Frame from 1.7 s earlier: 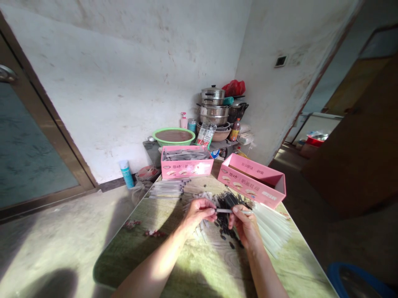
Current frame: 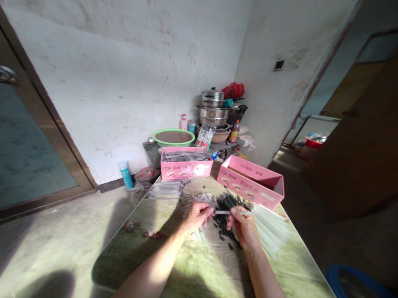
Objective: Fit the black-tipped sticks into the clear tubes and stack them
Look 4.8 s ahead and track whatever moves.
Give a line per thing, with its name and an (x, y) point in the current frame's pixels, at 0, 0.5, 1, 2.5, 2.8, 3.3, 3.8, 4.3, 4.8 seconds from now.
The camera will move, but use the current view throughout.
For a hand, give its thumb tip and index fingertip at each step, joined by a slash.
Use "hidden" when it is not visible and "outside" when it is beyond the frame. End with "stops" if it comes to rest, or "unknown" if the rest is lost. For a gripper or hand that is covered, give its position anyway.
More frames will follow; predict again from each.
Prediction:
clear plastic tube: (232, 213) (232, 213) (231, 213) (234, 211) (230, 219) (219, 219) stops
right hand: (231, 209)/(233, 213) (232, 209)/(233, 213) (231, 209)/(233, 213) (233, 207)/(229, 211) (228, 210)/(222, 217) (220, 218)/(215, 227) (220, 218)/(216, 227) (223, 219)/(219, 229) (224, 218)/(219, 228)

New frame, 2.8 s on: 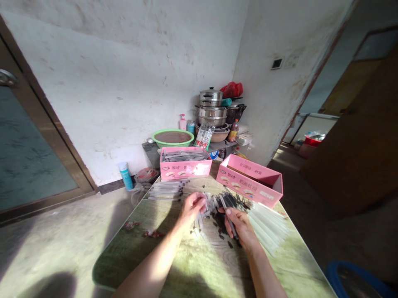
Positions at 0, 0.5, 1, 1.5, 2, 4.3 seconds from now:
clear plastic tube: (229, 218) (218, 218) (218, 218) (219, 219) (220, 218) hidden
left hand: (207, 200)/(205, 201) (206, 200)/(203, 199) (211, 205)/(206, 205) (213, 208)/(207, 208) (212, 204)/(208, 205) (182, 198)/(184, 200)
right hand: (227, 209)/(222, 215) (219, 216)/(214, 226) (219, 216)/(216, 226) (223, 217)/(218, 228) (223, 216)/(218, 227) (243, 204)/(240, 209)

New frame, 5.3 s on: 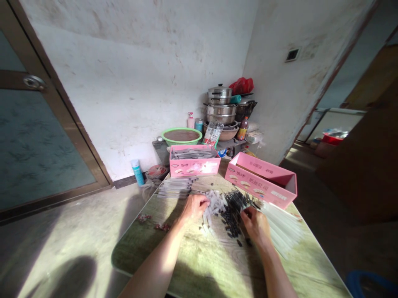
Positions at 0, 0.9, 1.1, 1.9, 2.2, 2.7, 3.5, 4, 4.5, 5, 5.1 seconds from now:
clear plastic tube: hidden hidden hidden hidden hidden (265, 213) (246, 209) (235, 210) (212, 216) (244, 198) (244, 198)
thin black-tipped stick: hidden (209, 203) (210, 204) (202, 207) (205, 208) (205, 212) (227, 214) (224, 213) hidden hidden hidden
left hand: (207, 203)/(210, 205) (207, 192)/(204, 196) (206, 192)/(202, 196) (204, 189)/(204, 193) (209, 195)/(209, 192) (214, 200)/(211, 203) (224, 216)/(225, 223) (221, 205)/(221, 211) (199, 186)/(205, 194) (214, 202)/(215, 204) (216, 210)/(219, 212)
right hand: (243, 212)/(242, 217) (231, 213)/(233, 220) (234, 215)/(233, 218) (260, 219)/(259, 221) (257, 218)/(259, 220) (261, 209)/(262, 212) (260, 203)/(262, 210) (249, 204)/(249, 208) (227, 213)/(229, 213) (250, 208)/(253, 207) (251, 208)/(254, 206)

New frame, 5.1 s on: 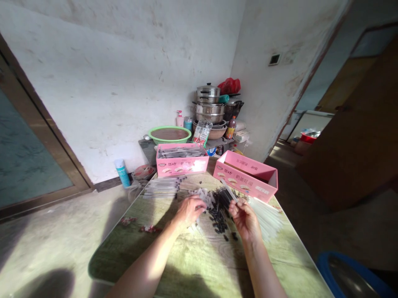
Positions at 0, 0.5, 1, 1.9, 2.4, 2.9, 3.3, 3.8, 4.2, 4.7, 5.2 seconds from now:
clear plastic tube: (231, 194) (229, 195) (215, 197) (212, 200) (213, 199) (212, 199) (214, 201) stops
left hand: (204, 207)/(207, 209) (209, 210)/(212, 212) (197, 191)/(195, 191) (198, 192)/(195, 193) (199, 194)/(196, 194) (199, 195)/(196, 194) (200, 197)/(197, 196) (200, 192)/(197, 200) (198, 190)/(198, 196) stops
right hand: (237, 203)/(240, 201) (235, 203)/(238, 202) (228, 205)/(230, 204) (225, 205)/(228, 205) (225, 203)/(227, 204) (225, 203)/(226, 204) (227, 200)/(227, 211) (228, 200)/(228, 212) (228, 200)/(229, 211) (227, 199)/(228, 212) (224, 203)/(224, 214)

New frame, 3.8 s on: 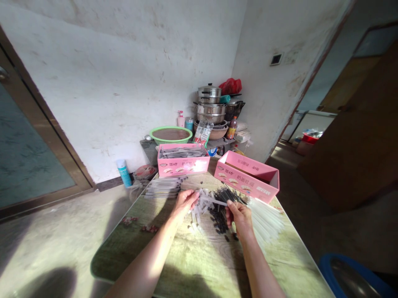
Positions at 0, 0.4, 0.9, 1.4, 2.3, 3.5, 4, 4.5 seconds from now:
clear plastic tube: (215, 201) (214, 201) (214, 201) (212, 203) (241, 196) (228, 205) (226, 206) (223, 204)
left hand: (201, 192)/(197, 200) (199, 190)/(199, 196) (201, 192)/(199, 198) (201, 193)/(198, 196) (206, 207)/(208, 207) (207, 201)/(203, 199) (211, 205)/(207, 204) (213, 205)/(207, 205)
right hand: (228, 200)/(229, 212) (229, 200)/(229, 212) (228, 200)/(229, 212) (224, 203)/(225, 214) (238, 199)/(239, 207) (223, 205)/(222, 203) (222, 204)/(220, 204) (222, 204)/(218, 205)

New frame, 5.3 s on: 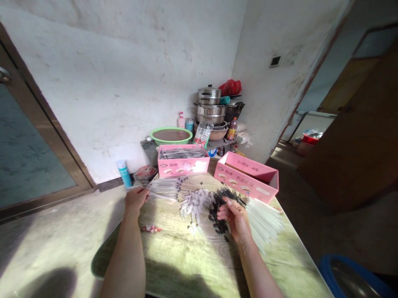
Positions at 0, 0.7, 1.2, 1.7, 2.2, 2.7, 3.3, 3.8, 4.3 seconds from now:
right hand: (227, 201)/(223, 199) (230, 200)/(227, 197) (240, 198)/(237, 198) (228, 213)/(227, 216) (223, 216)/(222, 217) (239, 218)/(242, 220) (238, 217)/(240, 220) (240, 217)/(241, 220) (239, 200)/(241, 207)

